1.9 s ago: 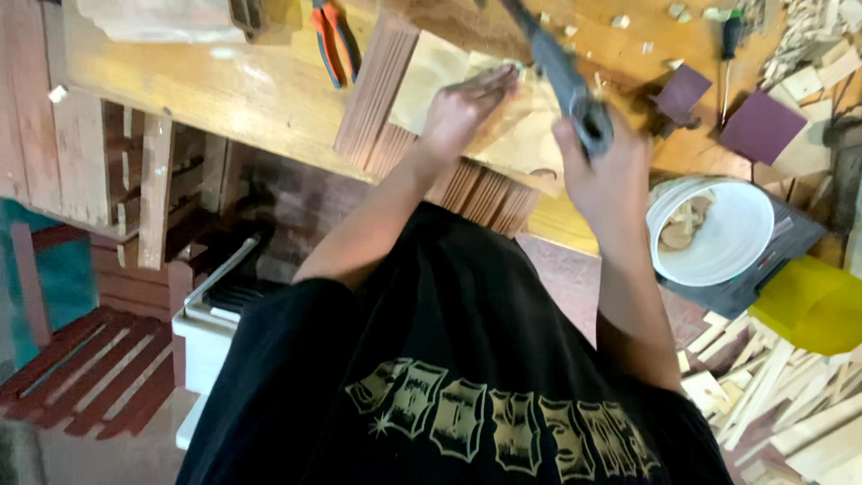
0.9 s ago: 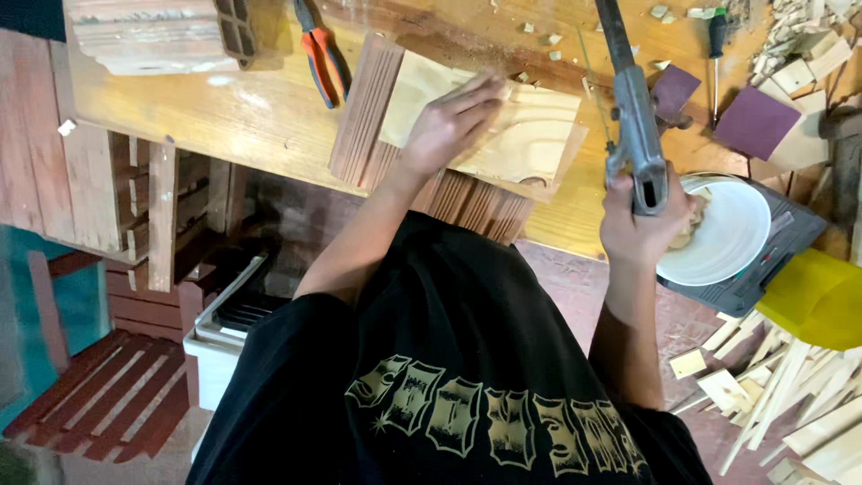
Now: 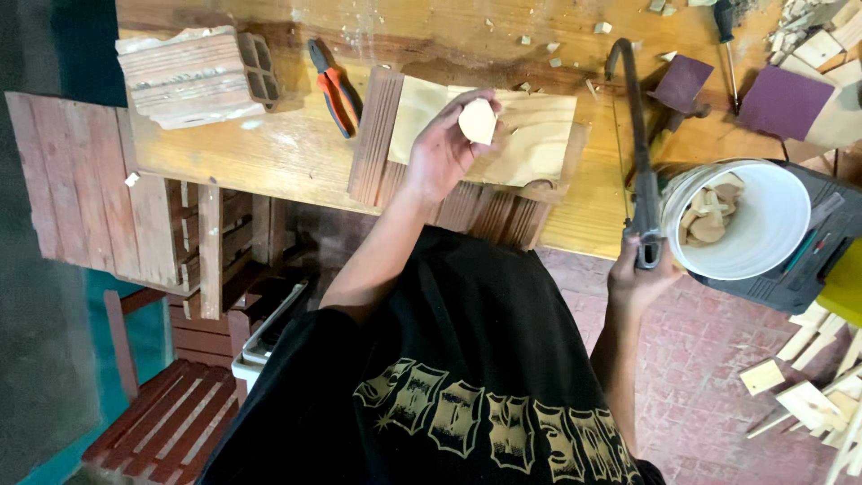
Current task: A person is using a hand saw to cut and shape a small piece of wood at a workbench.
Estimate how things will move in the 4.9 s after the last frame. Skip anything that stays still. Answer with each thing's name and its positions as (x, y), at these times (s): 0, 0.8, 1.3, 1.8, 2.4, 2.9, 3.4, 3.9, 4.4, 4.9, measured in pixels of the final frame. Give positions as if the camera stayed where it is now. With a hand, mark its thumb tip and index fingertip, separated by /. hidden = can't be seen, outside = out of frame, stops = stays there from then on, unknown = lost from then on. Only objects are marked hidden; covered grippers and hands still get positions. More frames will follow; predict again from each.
hacksaw: (641, 155) (644, 135) (673, 133) (659, 151) (622, 151) (619, 149) (623, 138) stops
small rounded wood piece: (477, 121) (478, 99) (473, 101) (483, 118) (498, 125) (517, 133) (524, 150) (524, 178) (522, 176) (499, 136)
left hand: (463, 105)/(490, 91) (460, 72)/(485, 78) (495, 119)/(479, 87) (497, 109)/(487, 96) (506, 132)/(496, 99) (525, 126)/(531, 107) (530, 146)/(536, 128) (534, 176)/(540, 164) (527, 173)/(535, 160) (508, 141)/(506, 130)
right hand: (640, 238)/(637, 235) (656, 223)/(647, 249) (656, 224)/(639, 247) (657, 220)/(639, 236) (600, 226)/(593, 230) (591, 219)/(587, 238) (580, 188)/(586, 193) (545, 185)/(541, 184) (575, 167)/(575, 171) (613, 174)/(620, 206)

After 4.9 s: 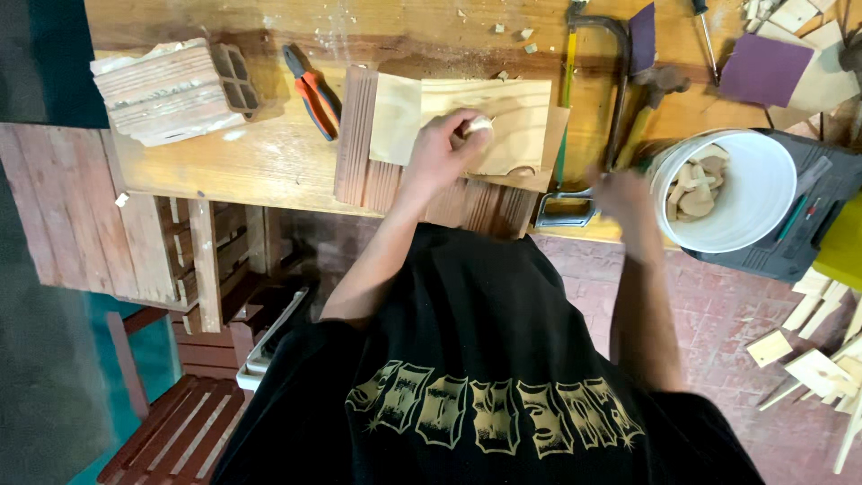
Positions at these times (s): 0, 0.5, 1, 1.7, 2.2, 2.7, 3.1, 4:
hacksaw: (599, 121) (608, 130) (601, 116) (497, 75) (488, 64) (456, 49) (449, 46) (449, 40)
small rounded wood piece: (477, 128) (472, 120) (472, 98) (456, 88) stops
left hand: (486, 133)/(484, 122) (481, 142)/(481, 104) (483, 116)/(477, 92) (469, 106)/(467, 84) (467, 111)/(469, 86) (457, 111)/(464, 89) (459, 108)/(463, 88) (455, 104)/(463, 84)
right hand: (597, 158)/(607, 188) (579, 208)/(594, 226) (595, 189)/(597, 189) (536, 146)/(559, 179) (526, 131)/(548, 160) (498, 116)/(536, 143) (488, 118)/(531, 137) (488, 97)/(508, 111)

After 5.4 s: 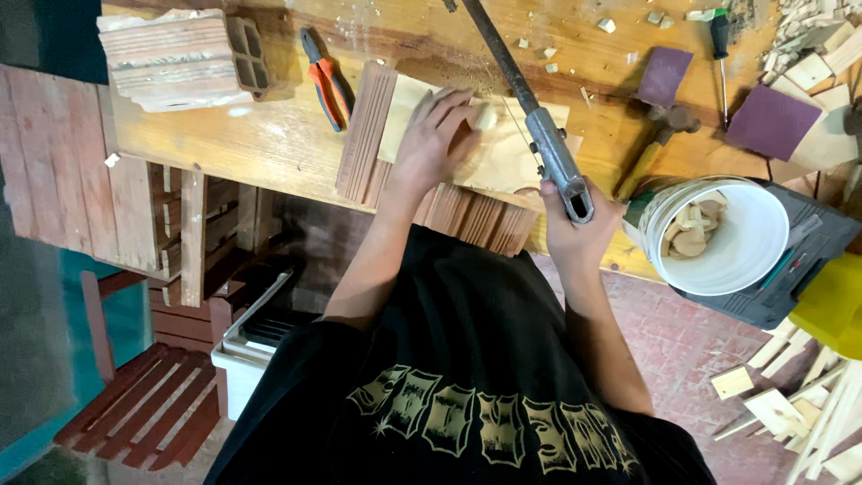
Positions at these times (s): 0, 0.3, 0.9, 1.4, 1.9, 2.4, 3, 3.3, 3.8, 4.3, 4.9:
hacksaw: (531, 108) (517, 104) (518, 105) (515, 95) (502, 86) (515, 96) (494, 83) (501, 82) (497, 83) (492, 80) (475, 79)
small rounded wood piece: (482, 117) (474, 107) (479, 103) (479, 102) (480, 102) (478, 102) (479, 105) (474, 100) (477, 110) (474, 101) (468, 102)
left hand: (483, 135)/(481, 106) (484, 122)/(469, 104) (489, 118)/(482, 98) (486, 117)/(481, 96) (483, 121)/(484, 98) (463, 121)/(481, 96) (471, 119)/(480, 103) (453, 123)/(480, 98) (460, 121)/(482, 106) (462, 121)/(482, 102) (464, 115)/(480, 105)
right hand: (547, 182)/(561, 208) (531, 176)/(545, 199) (531, 173)/(548, 199) (535, 159)/(541, 179) (519, 147)/(539, 180) (543, 153)/(571, 182) (524, 136)/(561, 168) (539, 142)/(577, 173) (526, 121)/(566, 152) (528, 119)/(563, 153) (508, 124)/(541, 152)

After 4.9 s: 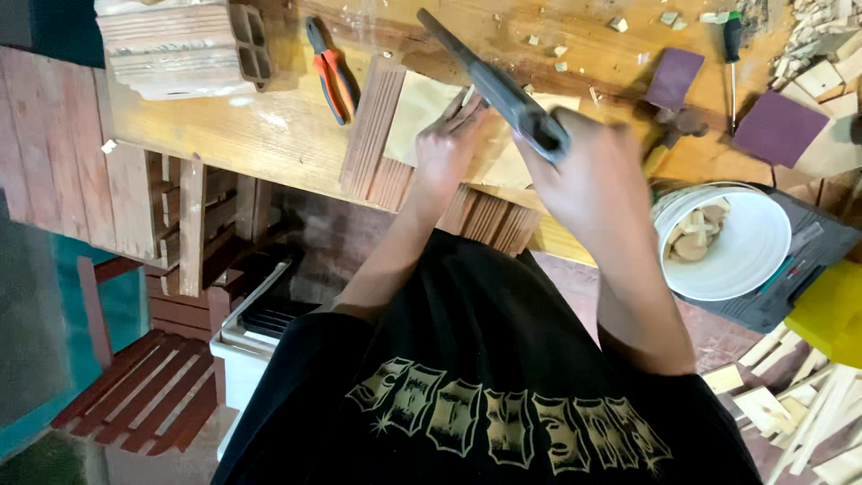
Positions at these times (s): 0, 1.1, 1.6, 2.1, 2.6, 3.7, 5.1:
hacksaw: (488, 81) (498, 84) (519, 102) (526, 90) (514, 79) (495, 72) (548, 74)
left hand: (471, 113)/(488, 103) (454, 62)/(461, 72) (465, 60)/(474, 51) (482, 116)/(483, 98) (484, 115)/(487, 99) (479, 110)/(487, 95) (478, 115)/(483, 101)
right hand: (520, 128)/(552, 157) (528, 150)/(555, 167) (540, 172)/(564, 193) (560, 162)/(593, 190) (531, 147)/(567, 177) (513, 143)/(533, 174) (559, 149)/(583, 183)

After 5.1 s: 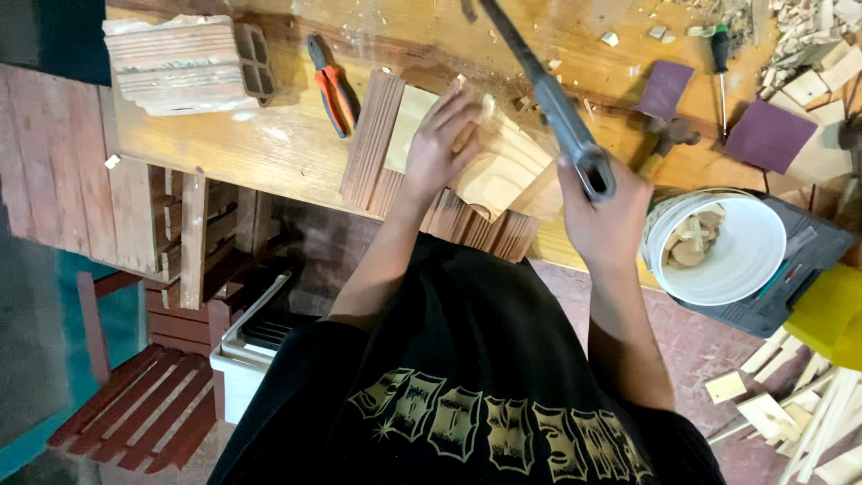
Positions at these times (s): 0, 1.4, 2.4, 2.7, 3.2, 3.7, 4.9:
hacksaw: (544, 86) (514, 102) (498, 86) (496, 88) (487, 93) (489, 97) (496, 90)
right hand: (557, 159)/(582, 192) (523, 167)/(533, 199) (509, 134)/(524, 164) (509, 143)/(529, 175) (512, 147)/(533, 178) (521, 152)/(553, 181) (518, 142)/(543, 172)

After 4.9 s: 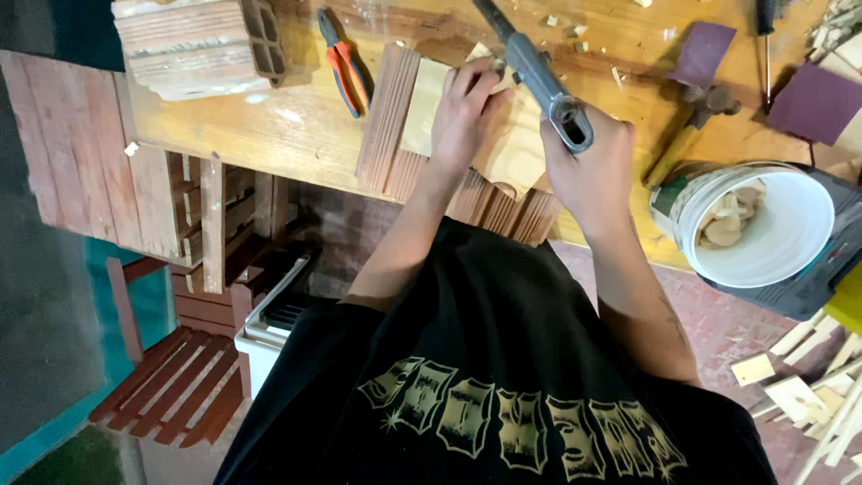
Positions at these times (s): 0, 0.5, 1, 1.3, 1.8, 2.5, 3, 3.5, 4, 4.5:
hacksaw: (525, 59) (526, 55) (517, 53) (504, 50) (513, 56) (504, 46) (532, 56) (553, 65) (547, 81) (534, 70)
right hand: (548, 116)/(576, 148) (546, 111)/(575, 143) (533, 108)/(548, 133) (520, 104)/(531, 128) (533, 115)/(531, 121) (516, 94)/(535, 114) (561, 106)/(577, 135) (572, 131)/(599, 164) (561, 152)/(580, 184) (546, 131)/(566, 164)

